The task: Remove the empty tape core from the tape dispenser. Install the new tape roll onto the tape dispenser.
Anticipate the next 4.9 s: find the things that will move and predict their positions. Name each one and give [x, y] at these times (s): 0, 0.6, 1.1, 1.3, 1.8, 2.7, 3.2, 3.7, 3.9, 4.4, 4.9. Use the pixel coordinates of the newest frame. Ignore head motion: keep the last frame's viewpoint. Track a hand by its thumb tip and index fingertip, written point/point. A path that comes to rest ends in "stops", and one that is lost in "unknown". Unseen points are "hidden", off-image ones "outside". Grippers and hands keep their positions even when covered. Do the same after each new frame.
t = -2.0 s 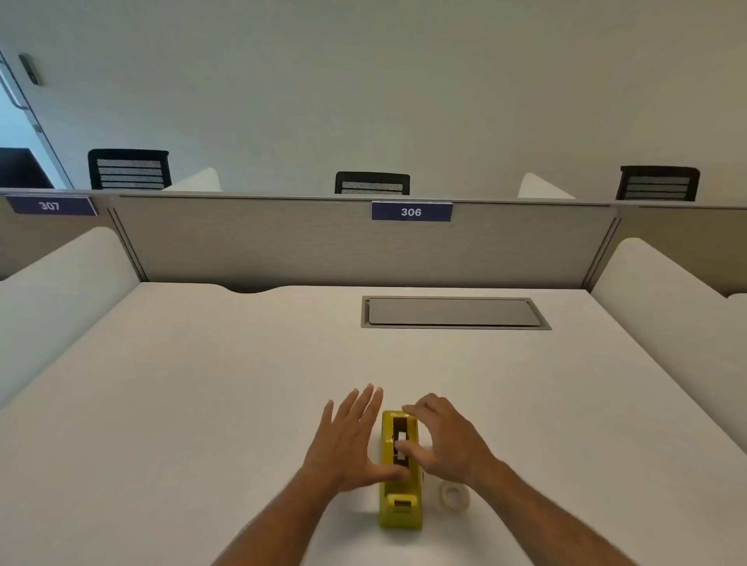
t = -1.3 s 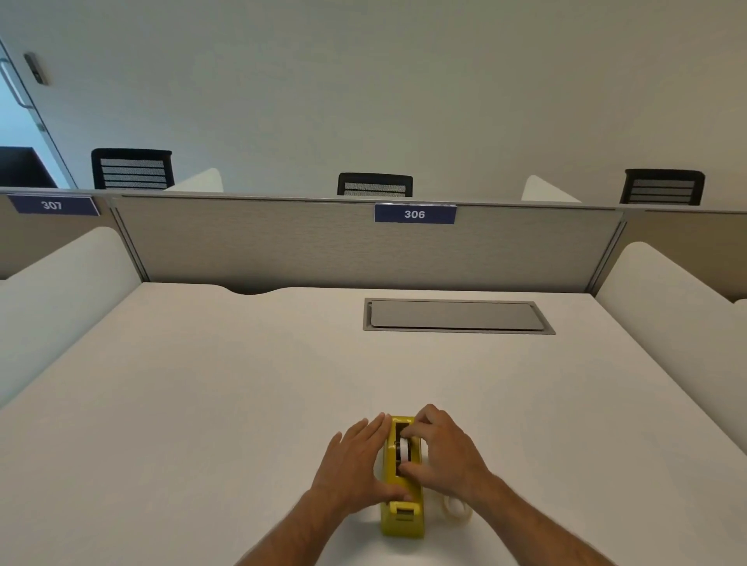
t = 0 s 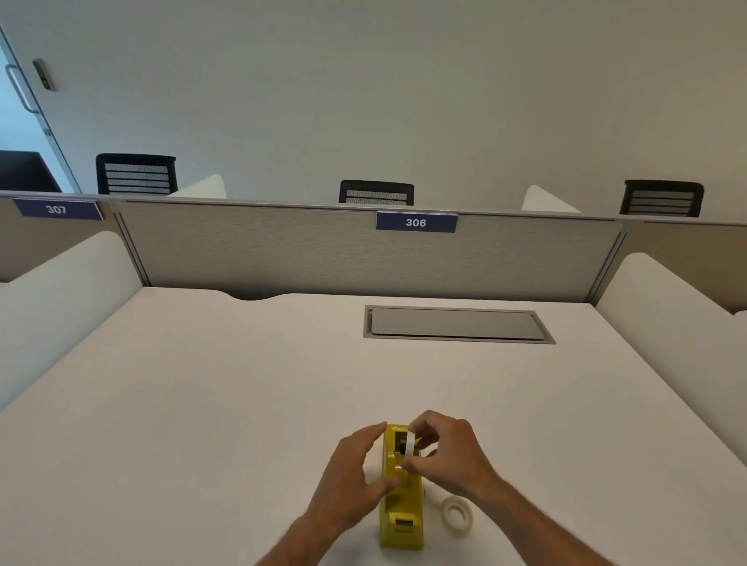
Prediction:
empty white tape core: [410, 443] [405, 448] [408, 453] [406, 451] [407, 451] [416, 456] [418, 455] [443, 448] [450, 471] stops
new clear tape roll: [456, 516] [456, 516] [456, 516] [456, 516] [456, 516] [456, 516] [456, 516] [456, 516] [456, 516] [456, 516] [443, 487]
left hand: [403, 475]/[387, 419] [404, 467]/[406, 436] [410, 468]/[411, 433] [410, 466]/[409, 433] [411, 468]/[410, 433] [409, 462]/[419, 437] [406, 465]/[415, 440] [400, 455]/[401, 432] [403, 457]/[404, 433] [402, 460]/[401, 436] [405, 463]/[404, 438]
right hand: [398, 464]/[406, 437] [399, 464]/[395, 446] [402, 469]/[399, 451] [402, 465]/[400, 450] [409, 464]/[405, 447] [404, 458]/[412, 447] [411, 456]/[409, 451] [444, 449]/[445, 446] [455, 469]/[456, 471] [440, 477]/[454, 475] [426, 498]/[441, 479]

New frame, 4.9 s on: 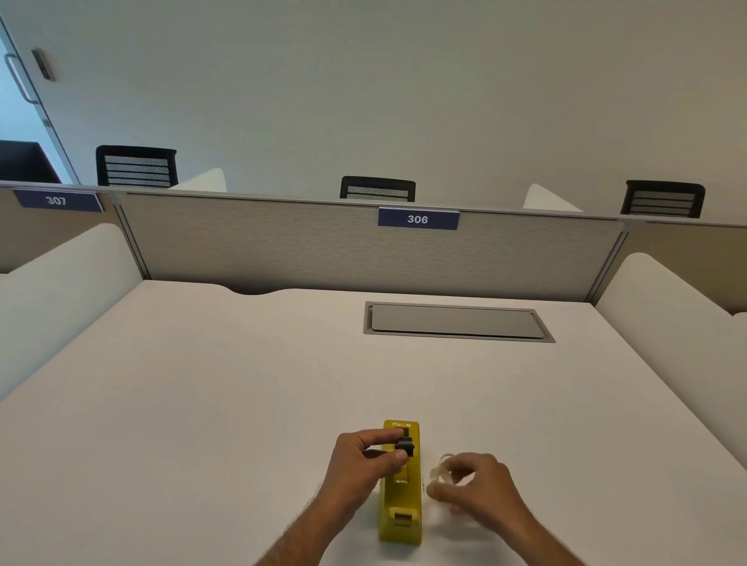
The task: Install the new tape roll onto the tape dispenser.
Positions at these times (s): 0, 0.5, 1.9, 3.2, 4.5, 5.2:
new clear tape roll: [442, 482] [419, 450] [401, 447] [403, 455] stops
left hand: [405, 458]/[404, 433] [402, 458]/[408, 436] [390, 461]/[388, 437] [408, 469]/[400, 425] [410, 475]/[402, 437] [414, 475]/[402, 437]
right hand: [425, 493]/[440, 475] [412, 476]/[417, 438] [395, 471]/[398, 426] [401, 454]/[397, 448] [402, 446]/[399, 445] [403, 446]/[398, 446]

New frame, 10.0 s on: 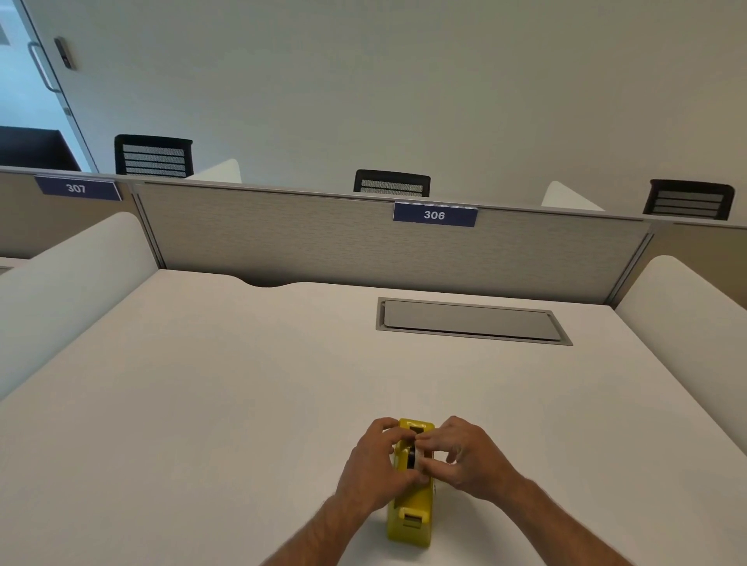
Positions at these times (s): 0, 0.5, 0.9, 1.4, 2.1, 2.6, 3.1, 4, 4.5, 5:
left hand: [432, 475]/[415, 430] [429, 474]/[415, 430] [430, 474]/[417, 435] [429, 474]/[417, 435] [430, 474]/[417, 435] [428, 476]/[416, 437] [429, 477]/[417, 435] [414, 492]/[407, 421] stops
right hand: [418, 458]/[411, 449] [417, 454]/[410, 443] [417, 458]/[413, 450] [417, 464]/[415, 451] [416, 460]/[414, 452] [416, 451]/[419, 449] [417, 444]/[419, 443] [415, 451]/[418, 453] [410, 467]/[415, 468] [411, 487]/[417, 489]

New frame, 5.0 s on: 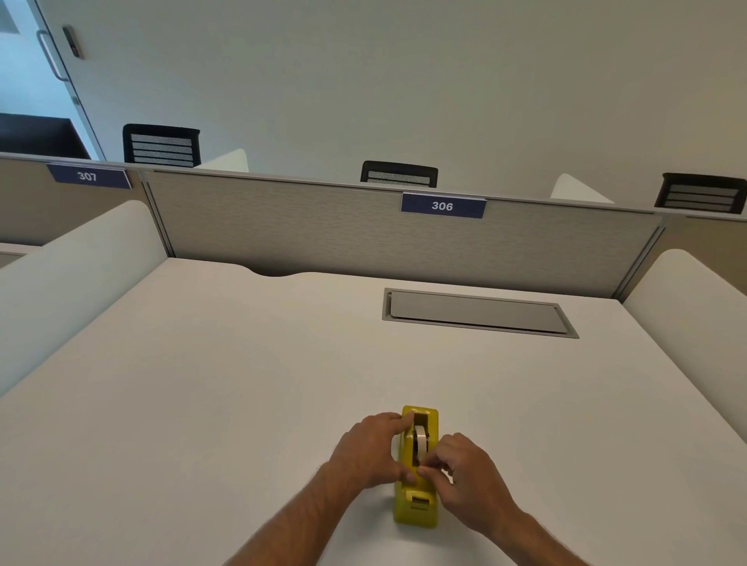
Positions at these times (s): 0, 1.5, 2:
right hand: [417, 472]/[422, 473] [417, 506]/[423, 506] [417, 498]/[422, 506]

